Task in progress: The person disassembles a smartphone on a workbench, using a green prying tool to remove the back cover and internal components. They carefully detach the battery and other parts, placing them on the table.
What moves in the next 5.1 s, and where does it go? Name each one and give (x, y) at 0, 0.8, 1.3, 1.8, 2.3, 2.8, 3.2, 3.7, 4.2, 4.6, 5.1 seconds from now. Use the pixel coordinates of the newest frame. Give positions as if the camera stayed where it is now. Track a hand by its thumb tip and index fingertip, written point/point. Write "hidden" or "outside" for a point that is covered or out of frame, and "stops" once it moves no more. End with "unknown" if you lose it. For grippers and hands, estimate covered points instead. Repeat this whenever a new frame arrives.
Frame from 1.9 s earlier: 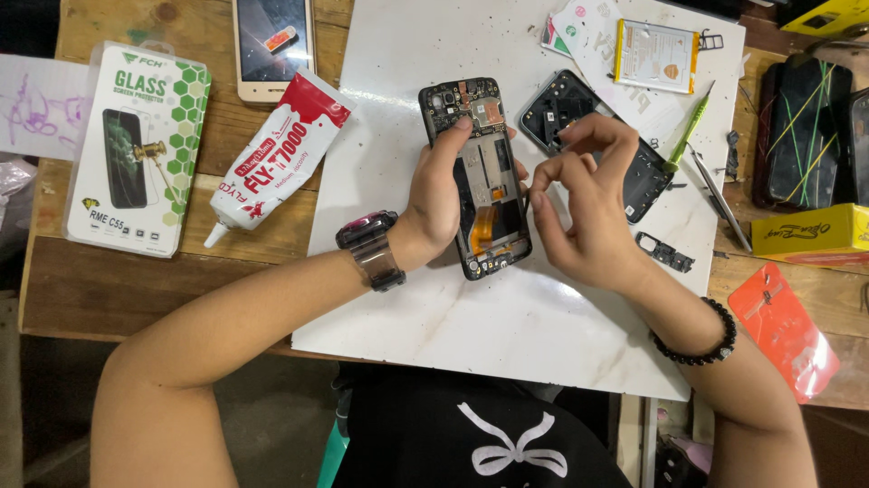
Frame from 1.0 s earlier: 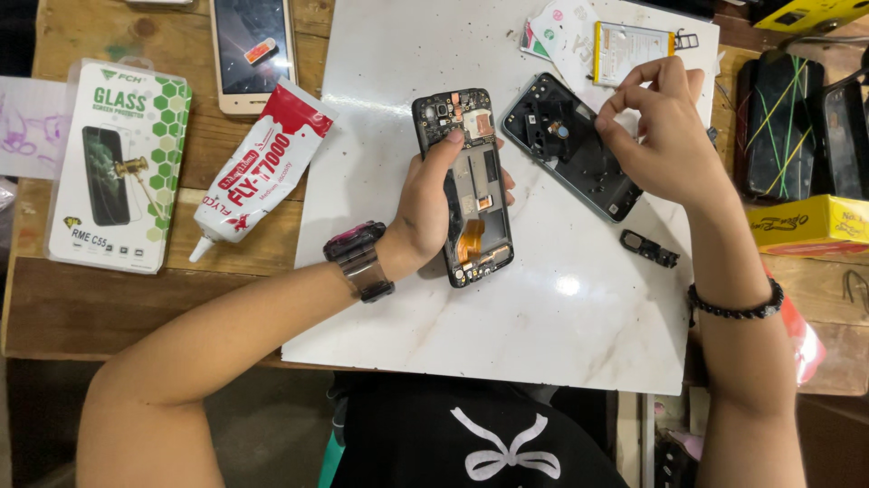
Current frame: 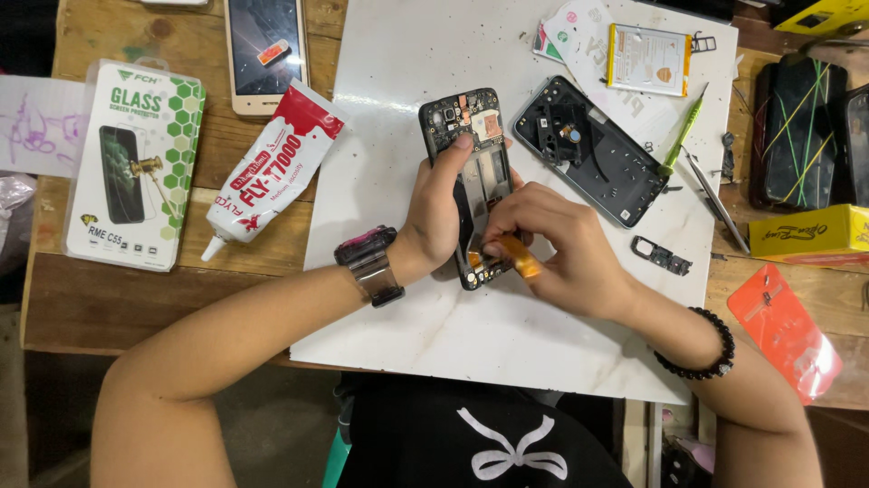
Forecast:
orange flex cable: (517, 253) (491, 278) (493, 282) (476, 260) (473, 260) (471, 258) (473, 258) (501, 270) (512, 260) (501, 247) (466, 256)
right hand: (497, 249)/(494, 237) (487, 266)/(496, 243) (482, 275)/(480, 252) (482, 274)/(487, 265) (483, 270)/(497, 254) (479, 274)/(492, 259) (480, 273)/(489, 261) (478, 275)/(479, 261) (487, 266)/(480, 241) (486, 265)/(492, 253) (493, 265)/(478, 252)

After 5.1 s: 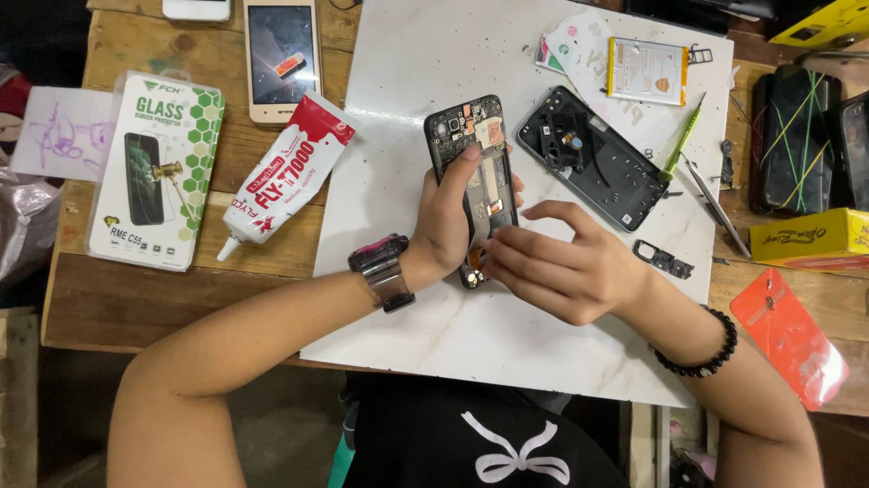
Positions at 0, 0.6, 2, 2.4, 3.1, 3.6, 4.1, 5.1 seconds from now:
orange flex cable: (478, 258) (475, 254) (532, 253) (529, 245) (601, 132) (612, 121) stops
right hand: (503, 267)/(489, 254) (500, 268)/(493, 252) (497, 266)/(485, 254) (497, 263)/(505, 255) (630, 154)/(623, 147) (519, 285)/(514, 260) (510, 282)/(515, 261) (514, 284)/(524, 262)

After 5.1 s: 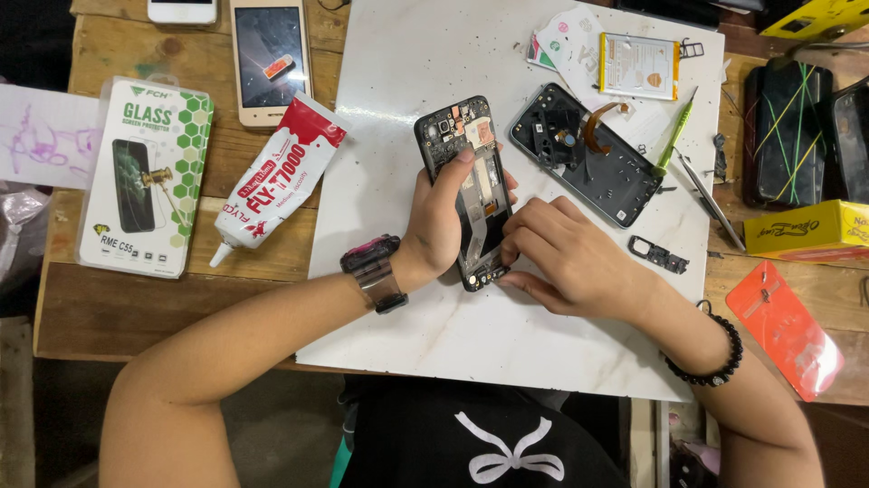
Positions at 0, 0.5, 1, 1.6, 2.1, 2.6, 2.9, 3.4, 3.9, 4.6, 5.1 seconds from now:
opened smartphone frame: (466, 192) (465, 191) (466, 189) (469, 190) (478, 194) (508, 234) (505, 238) (503, 246) (499, 247) (508, 240) (513, 240)
phone motherboard: (456, 127) (454, 126) (456, 125) (459, 126) (473, 132) (531, 181) (535, 186) (536, 192) (546, 194) (625, 157) hidden
small charging circuit board: (489, 272) (495, 275) (596, 172) (606, 163) hidden hidden hidden (606, 169) hidden hidden hidden
left hand: (465, 151)/(498, 155) (463, 150)/(497, 150) (463, 146)/(496, 149) (469, 147)/(500, 153) (477, 154)/(514, 154) (490, 179)/(556, 198) (492, 172)/(559, 214) (498, 173)/(546, 224) (497, 171)/(555, 217) (497, 164)/(553, 214) (499, 161)/(554, 209)
right hand: (504, 283)/(512, 261) (513, 287)/(520, 273) (598, 176)/(608, 159) (617, 144)/(628, 143) (539, 217)/(547, 172) (554, 211)/(576, 184) (546, 209)/(573, 179) (544, 214)/(560, 185) (561, 221)/(575, 165) (619, 179)/(630, 127) (575, 200)/(585, 162)

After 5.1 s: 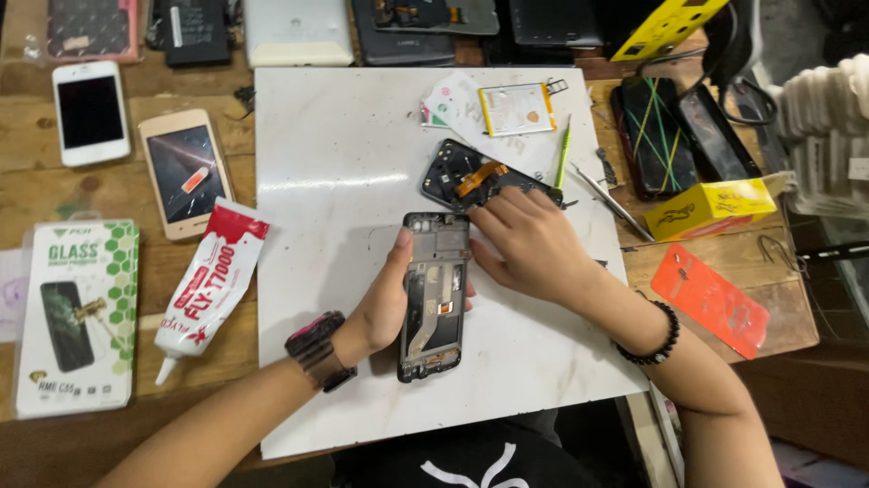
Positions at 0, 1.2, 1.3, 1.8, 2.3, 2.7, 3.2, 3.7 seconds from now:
opened smartphone frame: (433, 296) (423, 287) (422, 283) (421, 277) (431, 281) (414, 273) (417, 283) (417, 287)
left hand: (400, 231)/(465, 258) (377, 234)/(449, 235) (377, 234)/(442, 226) (401, 256)/(454, 249) (434, 303)/(453, 244) (441, 309)/(411, 207) (458, 338)/(407, 200) (430, 340)/(436, 228)
right hand: (478, 247)/(475, 214) (469, 251)/(451, 223) (457, 259)/(447, 220) (455, 257)/(448, 219) (458, 250)/(460, 220) (460, 277)/(453, 251) (458, 290)/(450, 263) (421, 289)/(416, 274)

